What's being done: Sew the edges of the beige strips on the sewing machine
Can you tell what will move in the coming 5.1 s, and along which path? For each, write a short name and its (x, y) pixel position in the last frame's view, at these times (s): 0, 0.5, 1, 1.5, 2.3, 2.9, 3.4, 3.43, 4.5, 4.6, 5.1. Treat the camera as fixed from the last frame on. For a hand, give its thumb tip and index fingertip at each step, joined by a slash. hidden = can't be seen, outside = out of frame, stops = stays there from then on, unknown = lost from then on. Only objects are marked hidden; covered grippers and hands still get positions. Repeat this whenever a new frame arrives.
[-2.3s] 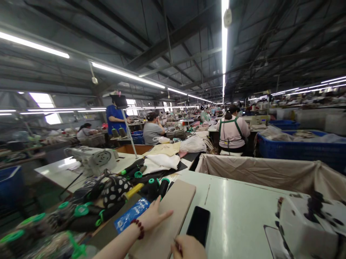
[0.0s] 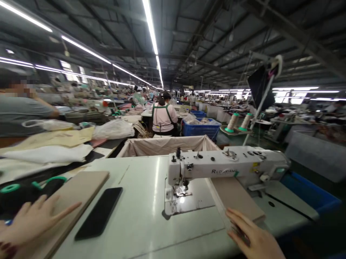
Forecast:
beige strip: (235, 196) (237, 205) (161, 235) (159, 231) (161, 228) (160, 224) (160, 214) (160, 213) (160, 187) (160, 186) (159, 177)
right hand: (239, 232)/(231, 212) (252, 251)/(235, 236) (175, 235)/(169, 224) (190, 216)/(178, 203) stops

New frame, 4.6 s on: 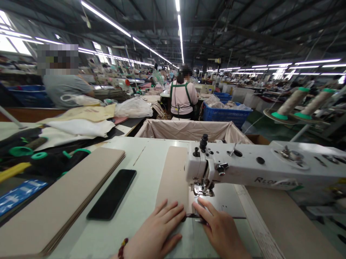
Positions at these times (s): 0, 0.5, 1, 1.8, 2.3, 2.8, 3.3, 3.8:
beige strip: (175, 179) (175, 167) (175, 165) (176, 165) (176, 164) (153, 226) outside (149, 257)
small thread snips: hidden hidden hidden hidden hidden (220, 241) outside outside
left hand: (179, 235)/(190, 213) (183, 215)/(188, 195) (182, 211)/(188, 192) (183, 210)/(189, 191) (183, 209)/(185, 185) (149, 232)/(160, 210) outside outside
right hand: (212, 223)/(195, 203) (213, 223)/(195, 203) (213, 223)/(196, 203) (213, 223)/(196, 203) (210, 221)/(196, 204) (226, 246)/(210, 227) outside outside

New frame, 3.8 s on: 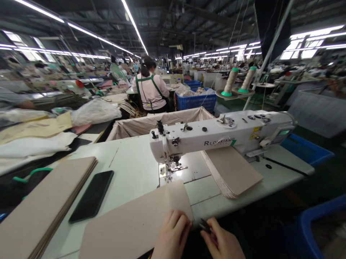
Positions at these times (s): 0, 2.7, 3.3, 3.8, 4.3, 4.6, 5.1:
beige strip: (135, 227) (27, 218) stops
beige strip: (232, 169) (154, 213) (158, 208) (158, 207) (159, 206) (158, 201) (157, 192)
small thread snips: (207, 228) hidden hidden hidden (177, 187) stops
left hand: (190, 225)/(191, 228) (159, 229)/(164, 210) (157, 203)/(163, 183) (157, 202)/(162, 183) (155, 201)/(163, 185) stops
right hand: (204, 232)/(207, 234) (162, 217)/(157, 206) (182, 187)/(168, 177) stops

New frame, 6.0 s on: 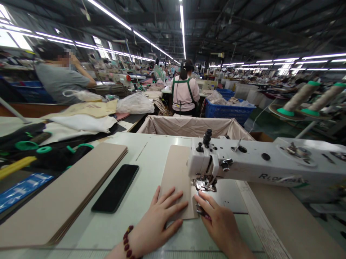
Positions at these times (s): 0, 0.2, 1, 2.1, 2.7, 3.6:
beige strip: (177, 181) (177, 176) (176, 161) (181, 160) (158, 239) outside
small thread snips: (204, 214) (204, 213) (205, 214) (204, 214) (211, 219) outside
left hand: (179, 220)/(189, 203) (179, 220)/(189, 201) (182, 214)/(183, 189) (185, 203)/(186, 181) (157, 248)/(166, 222) outside
right hand: (209, 214)/(196, 196) (209, 214)/(196, 196) (209, 214)/(196, 196) (208, 214)/(197, 197) (213, 220)/(202, 207) outside

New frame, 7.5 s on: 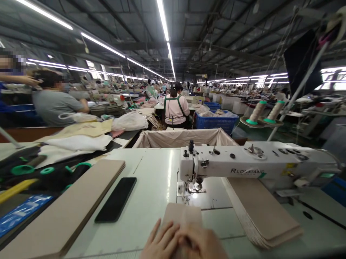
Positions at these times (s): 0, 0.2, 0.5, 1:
beige strip: (181, 234) (170, 236) (171, 231) (172, 227)
left hand: (181, 256)/(185, 234) (169, 256)/(173, 232) (172, 231)/(182, 209) (174, 223)/(183, 203)

